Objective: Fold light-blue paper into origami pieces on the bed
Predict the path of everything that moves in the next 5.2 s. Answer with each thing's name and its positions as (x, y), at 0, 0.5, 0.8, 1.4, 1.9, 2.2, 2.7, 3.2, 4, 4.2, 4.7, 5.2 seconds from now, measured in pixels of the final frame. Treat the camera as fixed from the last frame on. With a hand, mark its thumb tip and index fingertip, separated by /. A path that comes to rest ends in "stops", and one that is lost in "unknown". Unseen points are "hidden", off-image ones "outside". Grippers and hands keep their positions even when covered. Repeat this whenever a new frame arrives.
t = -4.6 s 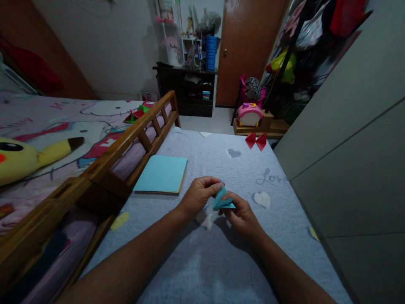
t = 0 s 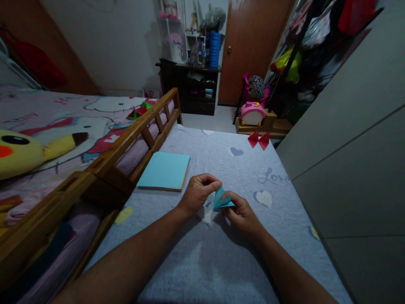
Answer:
left hand: (223, 183)/(220, 187) (223, 182)/(219, 188) (220, 177)/(224, 185) (224, 182)/(228, 186) (225, 184)/(227, 186) (226, 185)/(228, 191) (226, 187)/(227, 191) (226, 187)/(226, 190) (223, 186)/(221, 188) stops
right hand: (223, 208)/(222, 211) (223, 209)/(222, 212) (222, 208)/(223, 210) (222, 207)/(221, 208) (223, 206)/(221, 207) (223, 207)/(221, 208) (223, 206)/(221, 208) (224, 207)/(221, 208) (223, 209)/(221, 211) (223, 209)/(222, 212) (224, 208)/(223, 210) (225, 208)/(229, 190)

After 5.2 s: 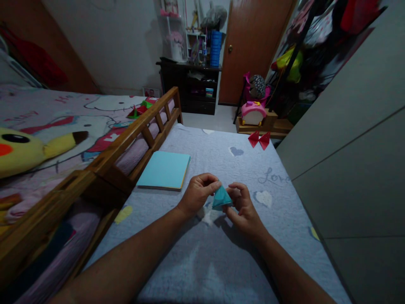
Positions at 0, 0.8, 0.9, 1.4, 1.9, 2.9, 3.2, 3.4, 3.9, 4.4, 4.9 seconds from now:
folded light-blue origami paper: (221, 198) (219, 199) (219, 199) (218, 202) (223, 198) (220, 199) (232, 186) (231, 188) (235, 203) (235, 204) (235, 199)
left hand: (223, 184)/(219, 187) (222, 183)/(217, 188) (221, 183)/(217, 188) (222, 185)/(216, 189) (226, 188)/(221, 189) (217, 176)/(214, 180) (225, 196)/(225, 182) (226, 196)/(225, 194) (225, 200)/(228, 203) stops
right hand: (224, 208)/(229, 189) (223, 205)/(222, 208) (223, 205)/(221, 206) (222, 211)/(216, 205) (225, 206)/(220, 209) (224, 209)/(220, 214) (232, 198)/(228, 199) (234, 201)/(227, 196) (229, 197)/(232, 192) (233, 191)/(235, 195) (252, 181)/(251, 185)

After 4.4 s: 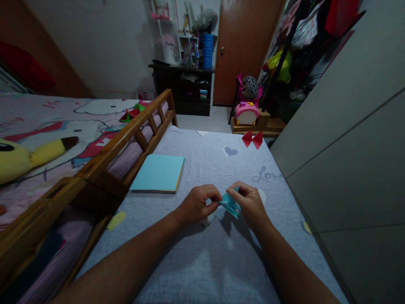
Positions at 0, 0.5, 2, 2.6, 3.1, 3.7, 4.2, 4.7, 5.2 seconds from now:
folded light-blue origami paper: (229, 203) (229, 198) (224, 186) (224, 186) (222, 189) (224, 190) (224, 195) stops
left hand: (219, 203)/(220, 206) (218, 201)/(220, 204) (221, 196)/(216, 177) (216, 195)/(217, 183) (218, 198)/(222, 195) (219, 200)/(227, 194) (219, 202)/(227, 193) (221, 206)/(223, 188) (225, 194)/(223, 200)
right hand: (227, 191)/(229, 195) (245, 180)/(244, 184) (235, 190)/(238, 180) (227, 192)/(230, 189) (228, 193)/(229, 192) (232, 188)/(231, 189) (229, 191)/(230, 190) (229, 190)/(233, 194) (225, 192)/(229, 196)

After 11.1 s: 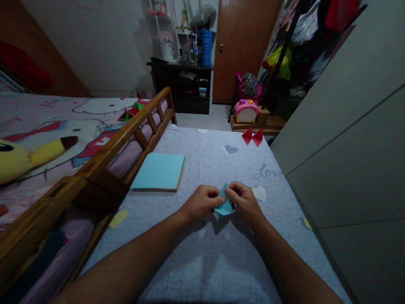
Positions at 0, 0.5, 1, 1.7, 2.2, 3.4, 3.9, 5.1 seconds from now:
folded light-blue origami paper: (225, 201) (226, 205) (219, 197) (220, 199) (219, 199) (218, 200) stops
left hand: (228, 200)/(225, 205) (230, 205)/(225, 209) (222, 193)/(221, 198) (223, 199)/(222, 200) (222, 188)/(215, 196) stops
right hand: (224, 190)/(228, 195) (233, 181)/(234, 190) (220, 195)/(223, 201) (225, 187)/(225, 197) (221, 189)/(223, 197) (219, 193)/(223, 202) (217, 196)/(221, 202) (220, 193)/(224, 206)

